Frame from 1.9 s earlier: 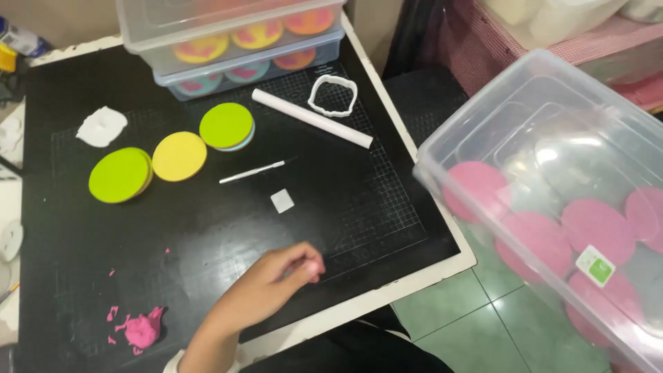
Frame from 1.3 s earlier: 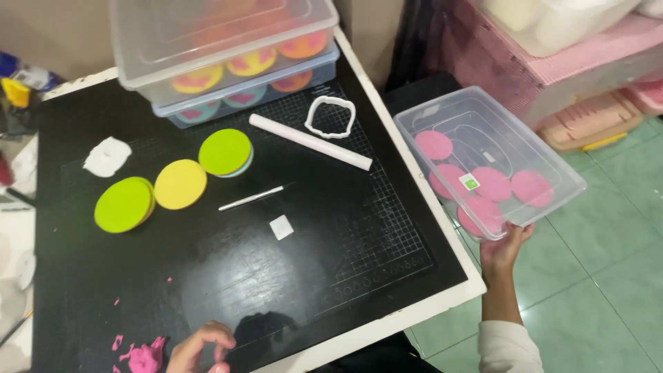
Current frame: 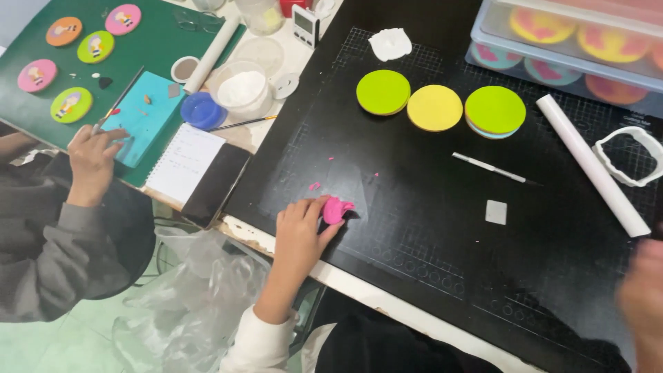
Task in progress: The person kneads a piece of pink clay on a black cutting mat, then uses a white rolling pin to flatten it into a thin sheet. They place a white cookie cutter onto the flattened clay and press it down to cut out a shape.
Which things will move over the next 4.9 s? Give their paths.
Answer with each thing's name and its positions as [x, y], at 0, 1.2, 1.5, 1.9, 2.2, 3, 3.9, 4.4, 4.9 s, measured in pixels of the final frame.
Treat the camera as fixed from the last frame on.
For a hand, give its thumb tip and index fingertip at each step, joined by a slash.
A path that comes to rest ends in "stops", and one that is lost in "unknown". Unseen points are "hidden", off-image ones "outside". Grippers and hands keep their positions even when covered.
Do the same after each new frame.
piece of pink clay: [335, 210] [317, 163] [309, 179] [303, 194] [307, 194] [294, 201] [302, 212] [337, 171] hidden
left hand: [343, 228]/[329, 201] [268, 176]/[269, 164] [262, 176]/[264, 167] [259, 178]/[258, 168] [258, 179]/[257, 169] unknown

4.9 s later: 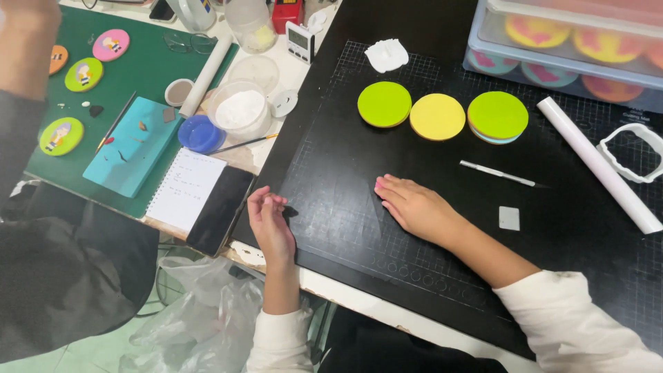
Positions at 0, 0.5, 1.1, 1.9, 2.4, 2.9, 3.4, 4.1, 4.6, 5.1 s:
piece of pink clay: hidden hidden [406, 233] [396, 234] [386, 213] [381, 222] [444, 230] [476, 260] [471, 276] [496, 294]
white craft knife: [498, 173] [498, 173] [498, 173] [547, 135] [571, 136] stops
small grey square piece: [509, 218] [509, 218] [509, 218] [509, 218] [518, 218] [546, 195] stops
left hand: [267, 197]/[266, 188] [272, 197]/[271, 187] [401, 212]/[420, 210] [396, 213]/[397, 234] [370, 199]/[380, 193] [369, 210]/[387, 207] [417, 223]/[441, 220] [467, 257]/[469, 258] [467, 291]/[454, 275] [489, 293]/[485, 286]
right hand: [385, 198]/[378, 189] [353, 190]/[375, 188] [417, 244]/[416, 202] [552, 163]/[562, 160] [529, 241]/[515, 223] [539, 284]/[502, 255] [495, 268]/[479, 247] [472, 266]/[470, 265] [477, 274]/[463, 241] [489, 265]/[481, 290]

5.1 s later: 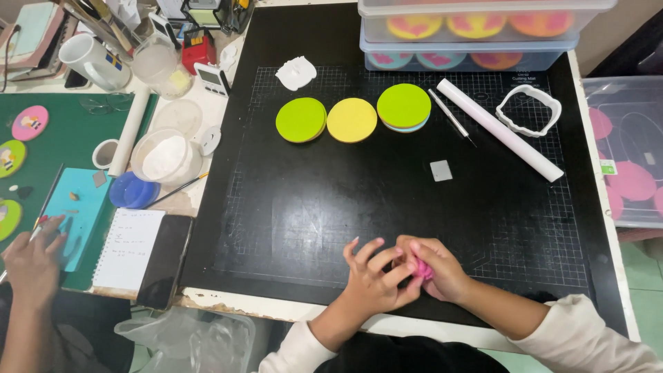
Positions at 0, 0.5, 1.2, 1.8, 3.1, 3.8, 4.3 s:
piece of pink clay: [422, 269] [408, 238] [418, 248] [384, 228] [395, 242] [395, 236] [390, 243]
left hand: [418, 270]/[408, 264] [418, 259]/[406, 229] [406, 255]/[411, 247] [379, 232]/[386, 212] [400, 246]/[400, 248] [391, 235]/[402, 215] [388, 240]/[404, 222]
right hand: [410, 244]/[410, 269] [433, 215]/[412, 226] [417, 226]/[412, 238] [393, 251]/[379, 228] [393, 263]/[387, 217] [395, 246]/[389, 219] [395, 251]/[376, 227]

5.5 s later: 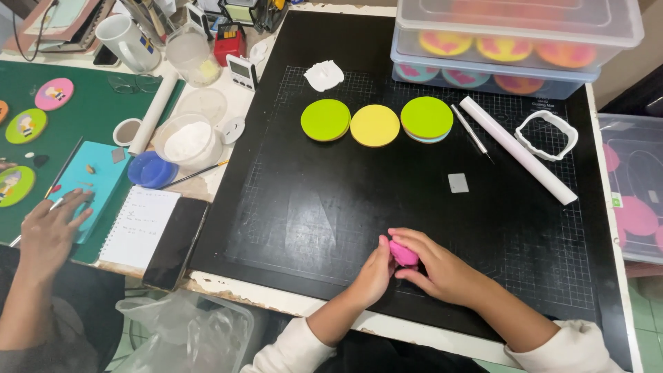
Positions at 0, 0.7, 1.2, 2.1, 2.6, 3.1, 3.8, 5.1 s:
piece of pink clay: [403, 253] [417, 234] [412, 249] [403, 242] [411, 254] [452, 215] [407, 253] [421, 355]
left hand: [386, 240]/[419, 253] [403, 235]/[420, 232] [408, 244]/[417, 238] [406, 251]/[412, 231] [408, 249]/[407, 270] [402, 244]/[424, 243] [399, 243]/[414, 254] [403, 333]/[401, 247]
right hand: [397, 275]/[390, 231] [431, 224]/[415, 207] [402, 263]/[399, 220] [405, 261]/[386, 234] [401, 263]/[397, 239] [472, 201]/[446, 189] [410, 261]/[408, 213] outside/[414, 310]

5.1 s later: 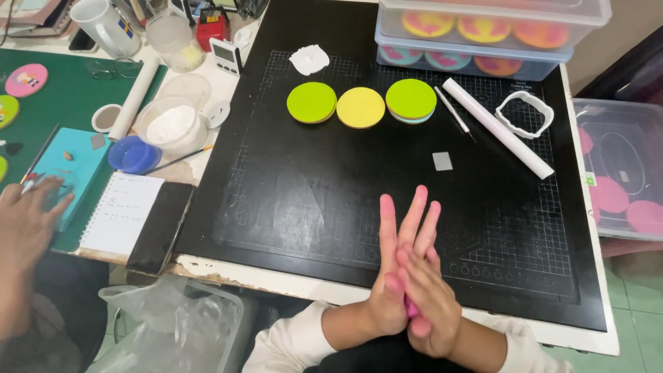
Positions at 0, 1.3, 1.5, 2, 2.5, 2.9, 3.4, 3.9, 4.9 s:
piece of pink clay: [412, 308] [418, 288] [419, 286] [426, 294] [432, 283] [433, 268] [402, 254] [363, 205] [410, 155]
left hand: [394, 281]/[391, 206] [460, 304]/[455, 279] [398, 261]/[384, 209] [422, 299]/[392, 236] [418, 316]/[410, 240] [385, 286]/[370, 215] [358, 247]/[347, 188] [335, 183]/[357, 160] [416, 163]/[415, 157]
right hand: [427, 330]/[405, 271] [512, 312]/[504, 233] [427, 302]/[420, 236] [432, 324]/[418, 238] [480, 278]/[453, 201] [453, 278]/[440, 200] [407, 247]/[393, 190] [385, 189]/[396, 149] [443, 147]/[445, 136]

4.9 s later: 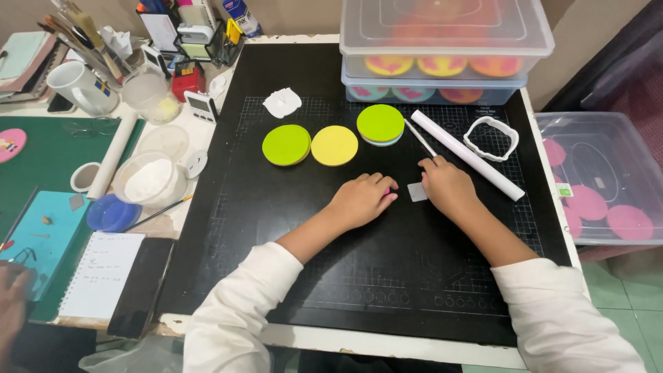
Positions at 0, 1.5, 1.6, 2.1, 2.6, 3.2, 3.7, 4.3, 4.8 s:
piece of pink clay: [387, 191] hidden hidden hidden [386, 210] [385, 226] stops
white rolling pin: [468, 155] [473, 143] [474, 145] [443, 150] [487, 111] [412, 208] [392, 214] [394, 219] [391, 213]
left hand: [395, 198]/[393, 190] [450, 222]/[448, 188] [453, 230]/[454, 195] [444, 220]/[436, 183] [382, 227]/[374, 204] [366, 238]/[359, 231] [367, 191]/[372, 169] [364, 197]/[373, 171] [360, 182]/[366, 156]
right hand: [421, 175]/[422, 164] [462, 164]/[456, 162] [464, 164]/[456, 162] [439, 169]/[430, 167] [481, 151]/[465, 139] [434, 202]/[440, 218] [424, 214]/[435, 227] [424, 220]/[432, 221] [426, 205]/[434, 207]

